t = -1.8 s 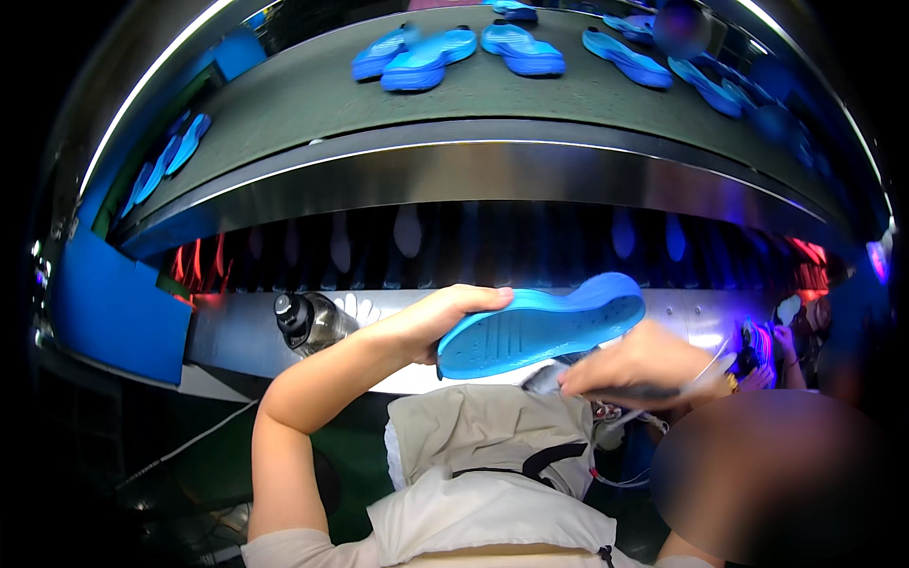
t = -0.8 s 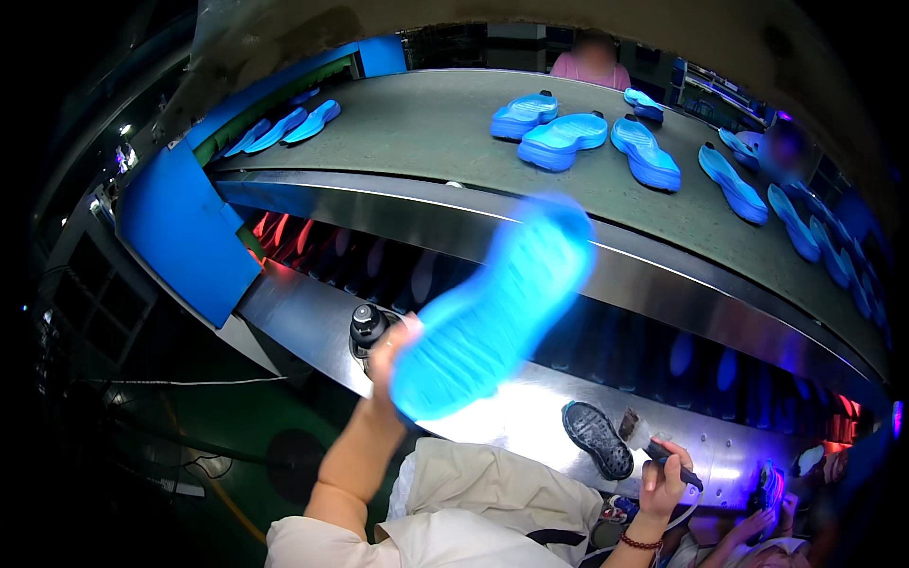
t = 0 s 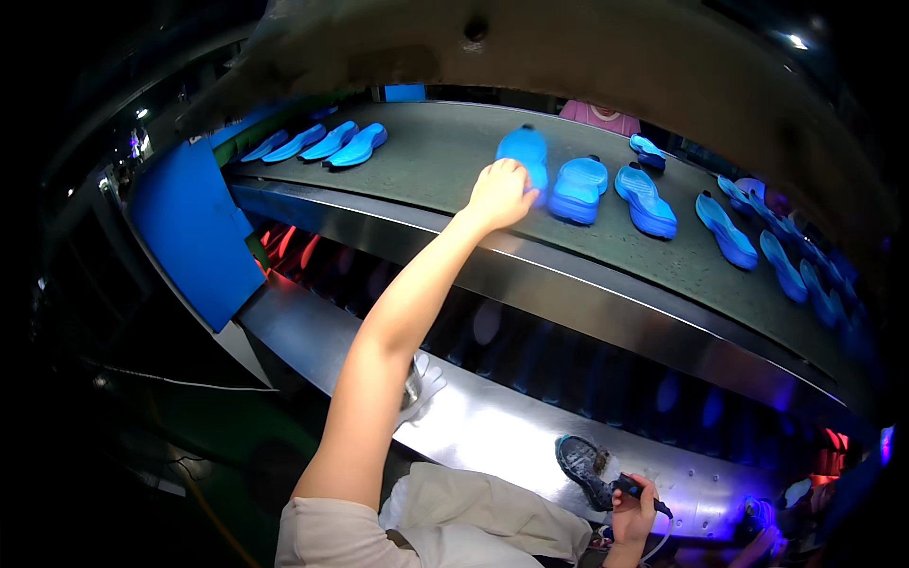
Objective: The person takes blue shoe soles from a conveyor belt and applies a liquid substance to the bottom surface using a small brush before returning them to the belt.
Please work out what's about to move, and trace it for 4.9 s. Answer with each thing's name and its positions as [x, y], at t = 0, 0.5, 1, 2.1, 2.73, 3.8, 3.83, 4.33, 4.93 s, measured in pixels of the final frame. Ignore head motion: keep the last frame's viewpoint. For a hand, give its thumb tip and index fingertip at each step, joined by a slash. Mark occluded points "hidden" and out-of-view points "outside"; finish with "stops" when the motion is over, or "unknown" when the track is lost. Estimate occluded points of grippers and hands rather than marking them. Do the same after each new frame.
small black-handled brush with tube: [629, 486] [636, 495] [635, 431] [612, 498] [640, 501] [629, 513] [626, 518] [641, 496] [583, 497]
blue shoe sole: [521, 162] [452, 374] [577, 455] [585, 426] [591, 384] [603, 471] [601, 473] [579, 454] [556, 428]
left hand: [528, 188]/[518, 180] [399, 374]/[462, 359] [541, 414]/[602, 444] [543, 381]/[610, 409] [528, 340]/[610, 362] [589, 439]/[595, 457] [589, 441]/[593, 458] [549, 403]/[562, 426] [521, 376]/[583, 401]
right hand: [654, 483]/[637, 475] [636, 500]/[639, 483] [631, 432]/[630, 418] [603, 493]/[606, 477] [617, 504]/[626, 485] [613, 528]/[608, 513] [611, 528]/[605, 514] [622, 512]/[625, 496] [575, 492]/[578, 483]

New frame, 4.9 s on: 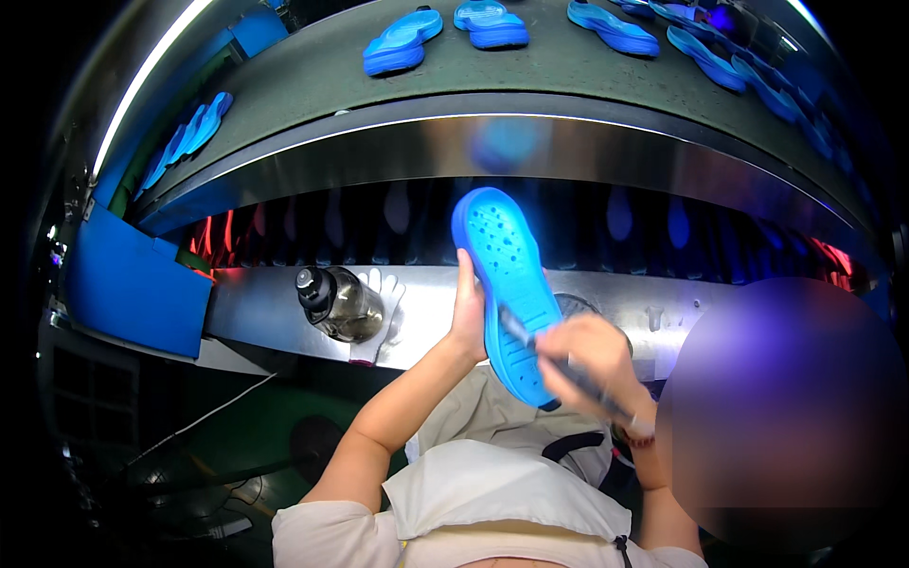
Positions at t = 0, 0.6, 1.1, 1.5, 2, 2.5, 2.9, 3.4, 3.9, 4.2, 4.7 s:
small black-handled brush with tube: [565, 369] [589, 385] [599, 349] [594, 372] [595, 421] [650, 401] [631, 345] [633, 372] [643, 334] [655, 341] [677, 335]
blue shoe sole: [508, 295] [490, 263] [547, 217] [555, 198] [587, 218] [570, 332] [573, 309] [519, 274] [231, 100] stops
blue shoe sole: [402, 43] [402, 43] [402, 43] [402, 43] [402, 43] [402, 43] [402, 43] [402, 43] [402, 43] [392, 13] [649, 33]
blue shoe sole: [490, 24] [490, 24] [490, 24] [490, 24] [490, 24] [490, 24] [490, 24] [490, 24] [490, 24] [490, 24] [715, 49]
blue shoe sole: [614, 30] [614, 30] [614, 30] [614, 30] [614, 30] [614, 30] [614, 30] [614, 30] [614, 30] [614, 30] [756, 53]
blue shoe sole: [706, 60] [706, 60] [706, 60] [706, 60] [706, 60] [706, 60] [706, 60] [706, 60] [706, 60] [706, 60] [785, 74]
left hand: [451, 251]/[532, 255] [418, 219]/[516, 211] [469, 244]/[545, 238] [478, 229]/[548, 223] [510, 208]/[575, 229] [564, 289]/[565, 316] [531, 277]/[567, 295] [425, 279]/[475, 270] [317, 67]/[301, 46] [422, 54]/[445, 22] [669, 65]/[663, 52]
right hand: [554, 365]/[552, 355] [577, 392]/[570, 374] [588, 361]/[586, 336] [589, 378]/[583, 353] [587, 418]/[579, 397] [628, 407]/[611, 394] [627, 355]/[610, 332] [639, 375]/[625, 351] [656, 330]/[642, 319] [663, 333]/[651, 323] [679, 331]/[672, 313]

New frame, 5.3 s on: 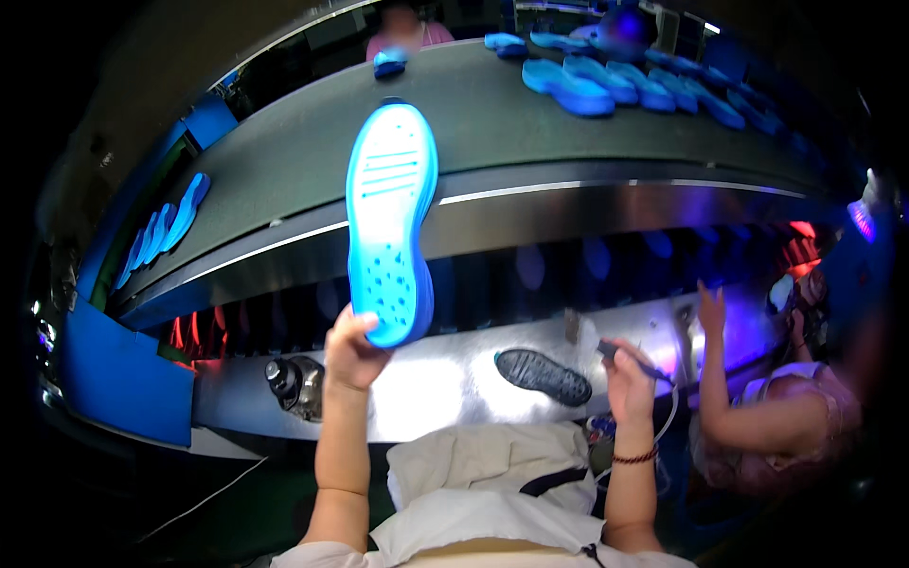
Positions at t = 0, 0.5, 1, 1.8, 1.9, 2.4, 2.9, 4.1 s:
small black-handled brush with tube: [619, 355] [543, 334] [521, 427] [530, 423] [543, 438] [537, 387] [564, 429] [582, 387]
blue shoe sole: [391, 223] [494, 382] [456, 369] [436, 340] [422, 336] [465, 277] [537, 360] [467, 355]
left hand: [348, 310]/[378, 285] [440, 354]/[517, 357] [401, 346]/[478, 344] [364, 341]/[455, 314] [352, 337]/[442, 307] [388, 339]/[467, 311] [475, 347]/[518, 355] [409, 323]/[479, 312]
right hand: [618, 358]/[614, 341] [540, 333]/[534, 323] [508, 429]/[500, 415] [518, 432]/[507, 416] [523, 434]/[514, 417] [533, 403]/[525, 383] [547, 439]/[533, 424] [566, 398]/[560, 379]

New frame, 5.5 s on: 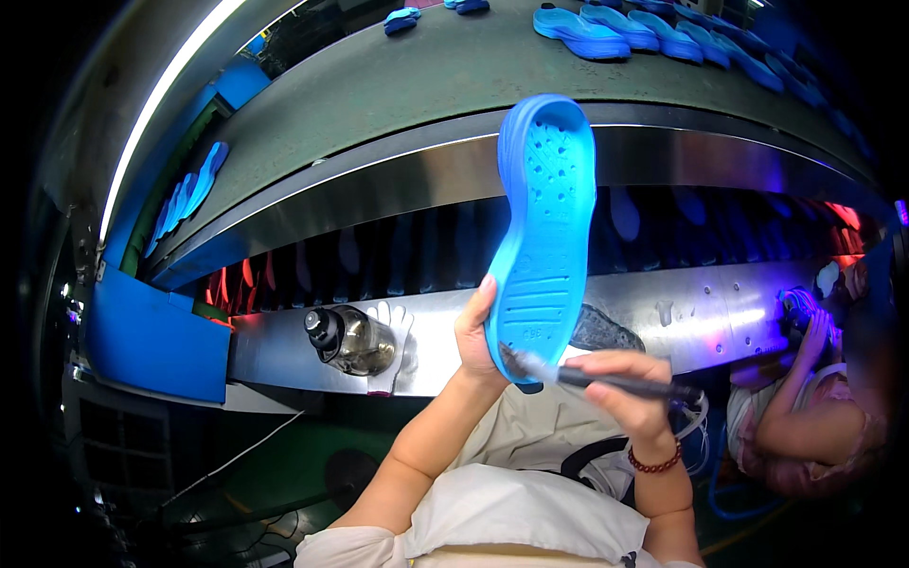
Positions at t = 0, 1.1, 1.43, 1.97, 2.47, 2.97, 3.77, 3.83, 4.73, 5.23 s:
small black-handled brush with tube: [596, 381] [644, 387] [666, 370] [617, 323] [649, 347] [645, 335] [633, 321] [626, 322] [684, 333] [638, 298]
blue shoe sole: [544, 241] [605, 337] [579, 336] [544, 315] [239, 141] [228, 160] stops
blue shoe sole: [579, 34] [579, 34] [579, 34] [579, 34] [579, 34] [579, 34] [594, 20] [587, 20] [551, 230] [590, 343]
left hand: [486, 273]/[539, 256] [580, 305]/[589, 325] [554, 310]/[560, 323] [506, 308]/[544, 308] [222, 212]/[249, 168] [282, 146]/[272, 140] [554, 50]/[531, 36] [557, 54]/[534, 38] [459, 321]/[506, 279] [530, 297]/[612, 307]
right hand: [589, 378]/[586, 354] [626, 398]/[608, 393] [655, 380]/[644, 365] [613, 324]/[609, 308] [656, 343]/[642, 334] [646, 327]/[637, 318] [625, 305]/[613, 301] [625, 310]/[613, 307] [680, 332]/[680, 317] [635, 299]/[628, 286]

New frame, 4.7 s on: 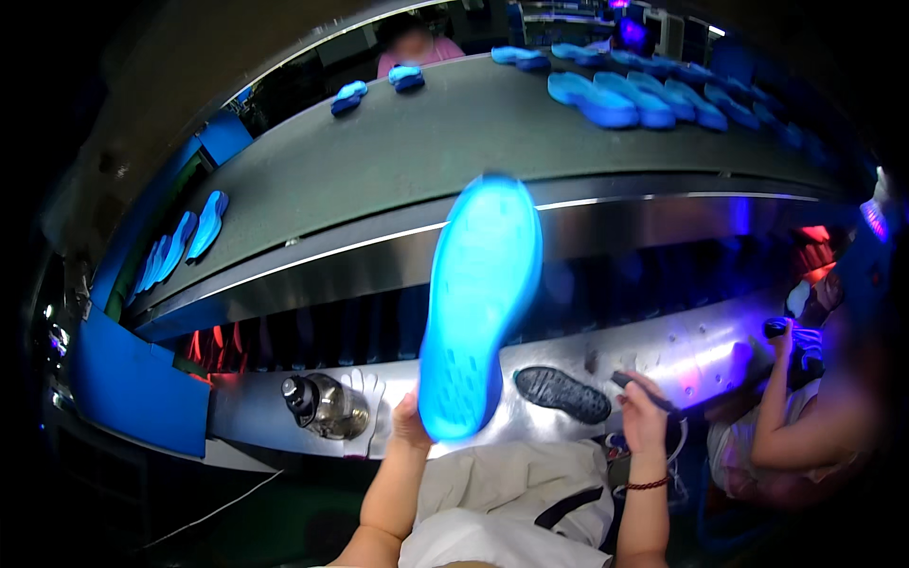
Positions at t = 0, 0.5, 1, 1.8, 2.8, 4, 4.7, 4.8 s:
small black-handled brush with tube: [633, 386] [581, 360] [552, 432] [566, 409] [564, 409] [598, 435] [589, 425] [587, 402]
blue shoe sole: [479, 308] [537, 404] [497, 380] [478, 363] [495, 306] [509, 381] [494, 377] [500, 378]
left hand: [408, 389]/[453, 351] [479, 366]/[557, 370] [443, 359]/[501, 351] [400, 354]/[494, 329] [428, 369]/[506, 338] [441, 342]/[492, 360] [427, 343]/[499, 327] [431, 342]/[505, 326]
right hand: [629, 387]/[629, 372] [578, 361]/[571, 350] [526, 429]/[522, 415] [554, 425]/[549, 406] [555, 418]/[549, 397] [587, 450]/[578, 434] [560, 437]/[554, 423] [559, 420]/[555, 405]

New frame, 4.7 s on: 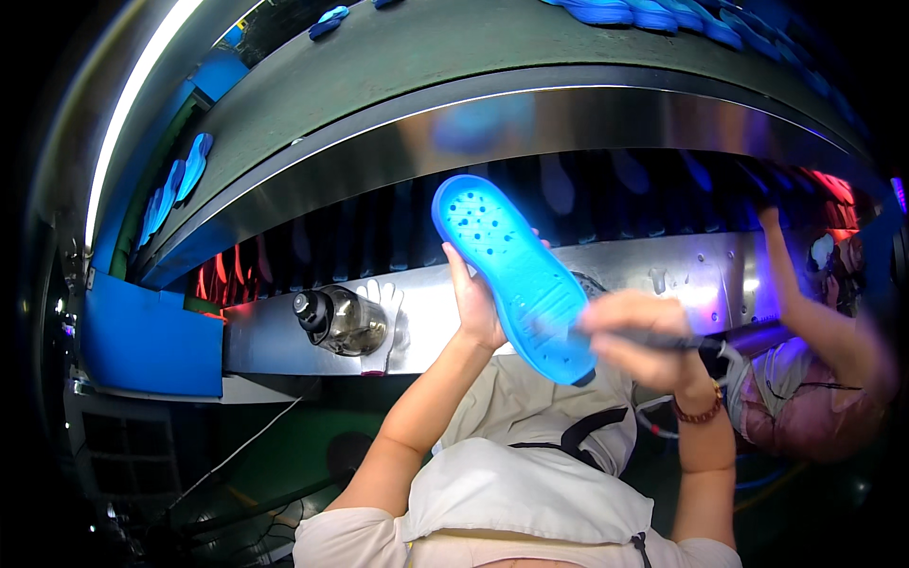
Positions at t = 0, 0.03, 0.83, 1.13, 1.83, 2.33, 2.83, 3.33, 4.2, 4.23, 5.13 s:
small black-handled brush with tube: [625, 335] [624, 309] [604, 341] [596, 365] [620, 379] [650, 363] [584, 322] [605, 294] [659, 316] stops
blue shoe sole: [514, 280] [522, 281] [547, 199] [538, 189] [587, 290] [531, 333] [539, 287] [526, 292] [378, 27] [382, 33] [428, 7]
blue shoe sole: [589, 10] [589, 10] [589, 10] [589, 10] [589, 10] [589, 10] [589, 10] [589, 10] [589, 10] [589, 10] [626, 35]
left hand: [440, 243]/[520, 223] [444, 242]/[526, 222] [478, 224]/[547, 203] [480, 216]/[540, 196] [556, 240]/[587, 263] [532, 286]/[548, 303] [481, 273]/[528, 272] [479, 288]/[524, 281] [328, 72]/[396, 41] [335, 66]/[405, 39] [505, 61]/[496, 44]
right hand: [592, 348]/[587, 331] [592, 328]/[587, 310] [597, 348]/[594, 324] [596, 366]/[593, 342] [612, 385]/[596, 374] [639, 372]/[623, 357] [587, 317]/[570, 310] [595, 282]/[591, 274] [674, 307]/[653, 302] [676, 307]/[657, 302] [662, 304]/[651, 294]

